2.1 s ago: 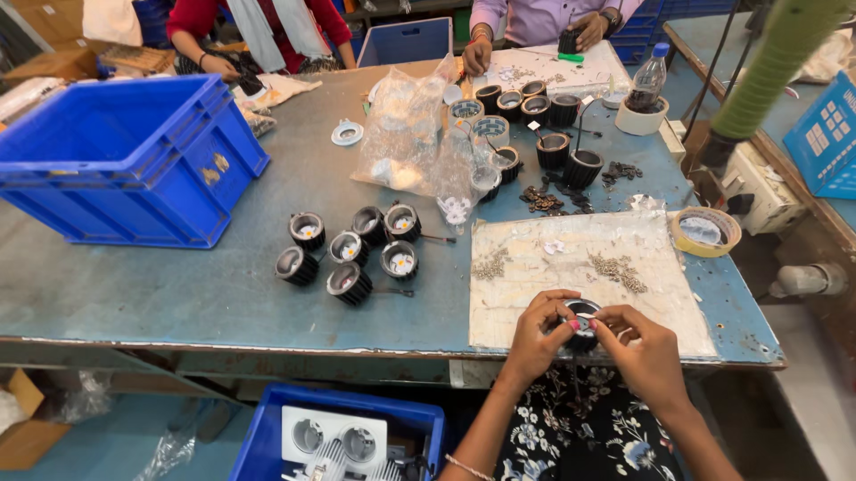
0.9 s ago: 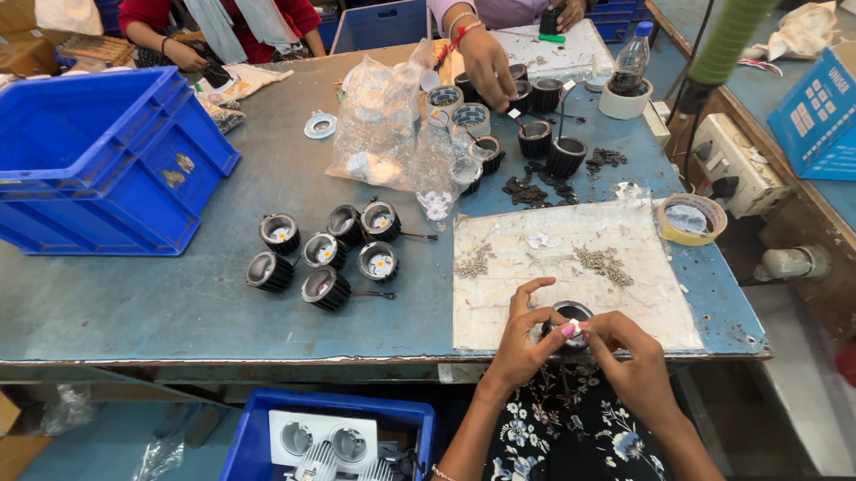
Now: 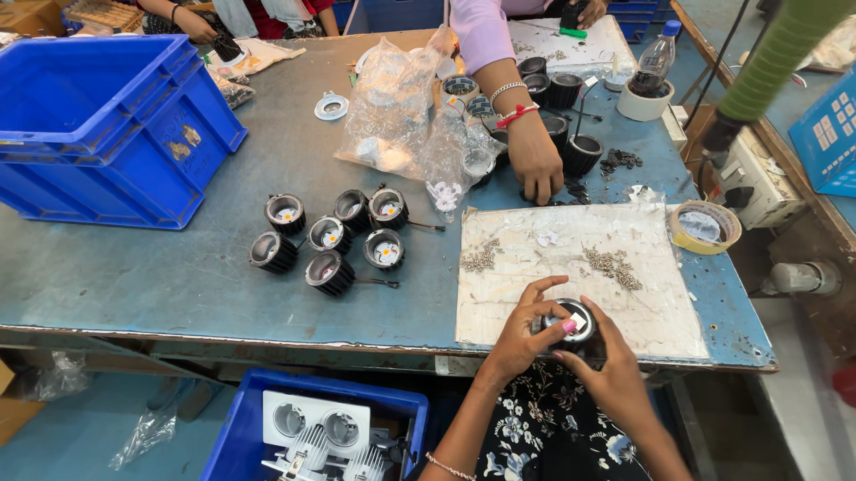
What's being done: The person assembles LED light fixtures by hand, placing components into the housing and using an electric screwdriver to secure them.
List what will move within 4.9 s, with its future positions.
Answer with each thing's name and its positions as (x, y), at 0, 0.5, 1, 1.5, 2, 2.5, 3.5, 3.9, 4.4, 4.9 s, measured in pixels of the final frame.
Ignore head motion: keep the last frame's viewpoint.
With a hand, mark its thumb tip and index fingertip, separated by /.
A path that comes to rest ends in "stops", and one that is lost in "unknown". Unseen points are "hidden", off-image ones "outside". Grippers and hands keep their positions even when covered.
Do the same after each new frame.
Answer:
black round lamp housing with wired LED chip: (570, 326) (575, 311) (571, 312) (580, 308) (587, 306) (585, 305) (592, 299) (592, 298) (590, 305) (584, 304)
left hand: (570, 329)/(570, 329) (573, 314)/(574, 311) (579, 317)/(579, 316) (581, 313)/(584, 315) (585, 307)/(584, 317) (582, 304)/(583, 315) (589, 302)/(590, 312) (586, 302)/(589, 311) (587, 310)/(587, 313) (581, 306)/(584, 311)
right hand: (555, 358)/(584, 299) (588, 339)/(600, 288) (594, 319)/(594, 300) (604, 323)/(596, 304) (736, 254)/(744, 235) (725, 240)/(730, 234) (744, 233)/(731, 224) (746, 222)/(742, 224) (766, 231)/(750, 236) (749, 211)/(731, 222)

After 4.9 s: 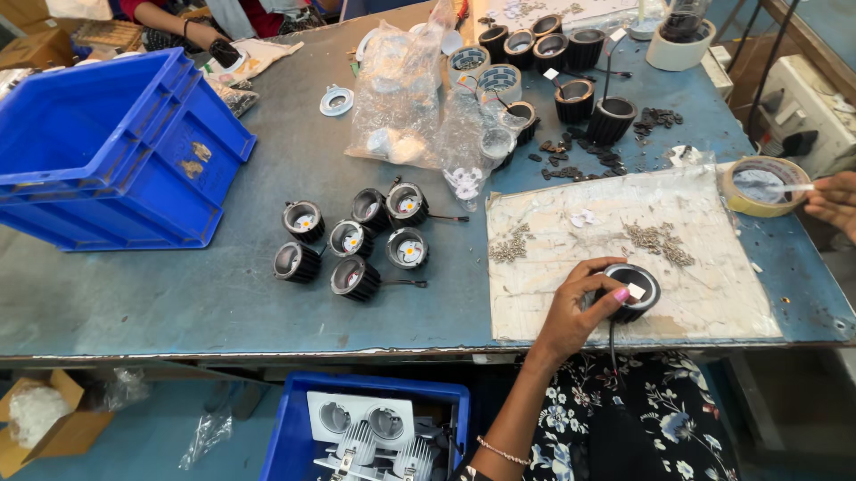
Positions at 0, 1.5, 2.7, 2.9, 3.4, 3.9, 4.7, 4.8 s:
thin paste applicator stick: (792, 188) (715, 237) (658, 305) (657, 307) (667, 297) (665, 296) stops
right hand: (825, 163)/(801, 177) (761, 237)/(748, 234) (688, 329)/(680, 311) (688, 335)/(676, 317) (696, 303)/(689, 293) (689, 305)/(685, 295) (686, 305)/(680, 295) (684, 303)/(678, 294)

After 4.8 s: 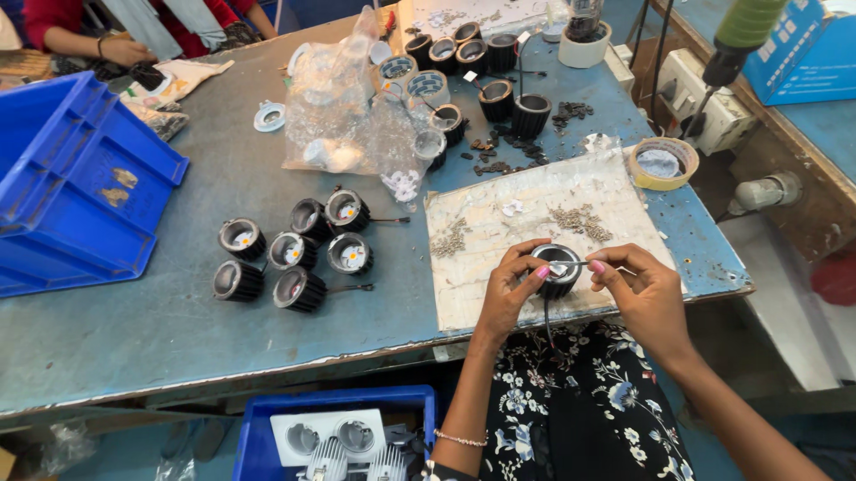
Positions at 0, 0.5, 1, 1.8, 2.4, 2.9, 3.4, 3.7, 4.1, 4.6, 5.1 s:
right hand: (594, 266)/(590, 260) (594, 268)/(589, 260) (594, 266)/(589, 259) (594, 256)/(590, 250) (595, 263)/(593, 258) (596, 271)/(596, 264) (601, 285)/(592, 273) (600, 288)/(590, 276) (597, 275)/(596, 269) (596, 277)/(587, 266) (606, 287)/(588, 274)

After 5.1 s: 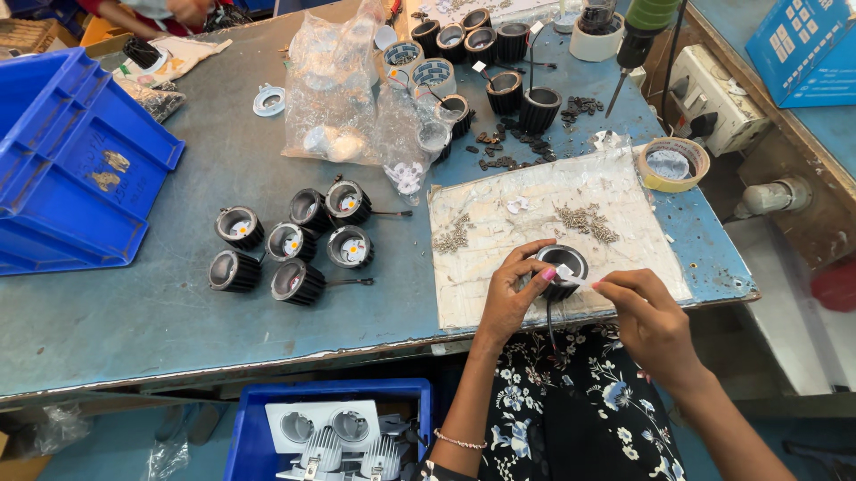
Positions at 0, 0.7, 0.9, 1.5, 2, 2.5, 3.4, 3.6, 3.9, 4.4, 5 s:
black round lamp housing with wired LED chip: (560, 271) (560, 272) (561, 272) (560, 271) (560, 272) (558, 271) (571, 276) (571, 288) (575, 307) (567, 305) (565, 306)
thin paste applicator stick: (578, 281) (585, 282) (589, 267) (585, 274) (585, 260) (683, 164) hidden hidden hidden hidden hidden
left hand: (553, 272)/(558, 274) (553, 274)/(560, 273) (554, 273)/(561, 273) (554, 274)/(560, 273) (555, 275)/(561, 272) (551, 271)/(557, 273) (579, 306)/(572, 280) (576, 318)/(572, 296) (588, 340)/(577, 317) (576, 335)/(565, 314) (572, 338)/(560, 318)
right hand: (615, 294)/(598, 281) (617, 293)/(607, 282) (613, 273)/(610, 266) (613, 278)/(607, 275) (611, 264)/(603, 258) (707, 166)/(706, 164) (612, 290)/(603, 279) (605, 303)/(594, 292) (609, 325)/(600, 311) (595, 325)/(586, 308) (584, 327)/(581, 316)

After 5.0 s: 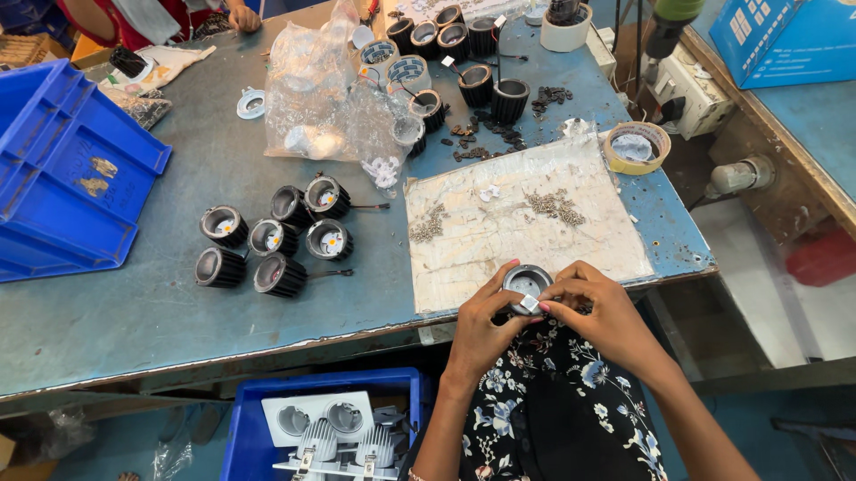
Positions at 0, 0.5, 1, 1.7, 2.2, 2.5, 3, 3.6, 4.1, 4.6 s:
left hand: (535, 321)/(523, 303) (530, 320)/(518, 295) (534, 317)/(500, 271) (530, 318)/(519, 293) (531, 319)/(520, 292) (531, 318)/(516, 291) (535, 321)/(515, 291) (538, 318)/(516, 291) (541, 322)/(520, 292) (540, 319)/(518, 285)
right hand: (544, 310)/(542, 299) (537, 307)/(535, 300) (535, 297)/(538, 294) (534, 290)/(541, 286) (533, 290)/(541, 287) (534, 289)/(541, 285) (534, 289)/(543, 288) (534, 293)/(541, 290) (537, 292)/(542, 293) (534, 283)/(544, 285)

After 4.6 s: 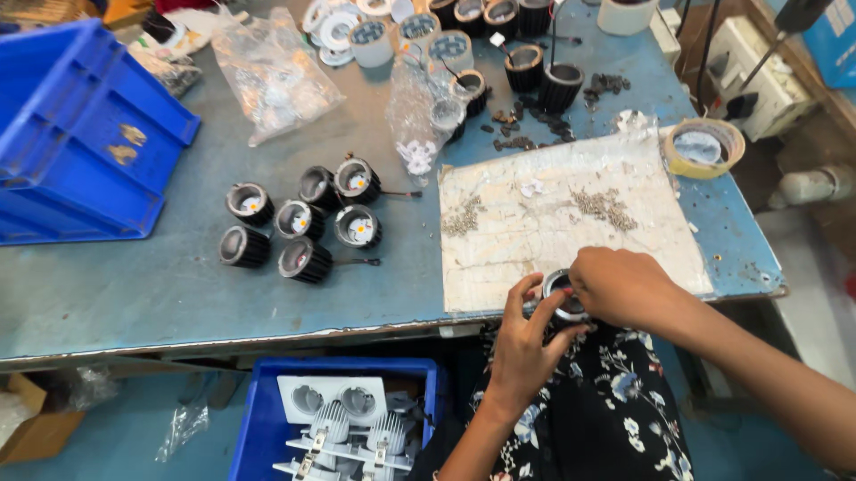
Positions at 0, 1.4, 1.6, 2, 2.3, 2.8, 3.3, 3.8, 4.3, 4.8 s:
left hand: (586, 331)/(564, 292) (579, 330)/(563, 289) (573, 330)/(565, 293) (576, 327)/(566, 288) (572, 333)/(568, 296) (568, 332)/(561, 310) (568, 331)/(560, 312) (568, 332)/(564, 295) (567, 334)/(563, 300) (564, 332)/(557, 315)
right hand: (580, 289)/(590, 293) (584, 289)/(587, 289) (588, 290)/(596, 292) (596, 290)/(590, 292) (591, 292)/(591, 292) (583, 295)/(590, 286) (584, 294)/(583, 295) (598, 310)/(573, 291) (616, 333)/(578, 294) (614, 329)/(576, 298)

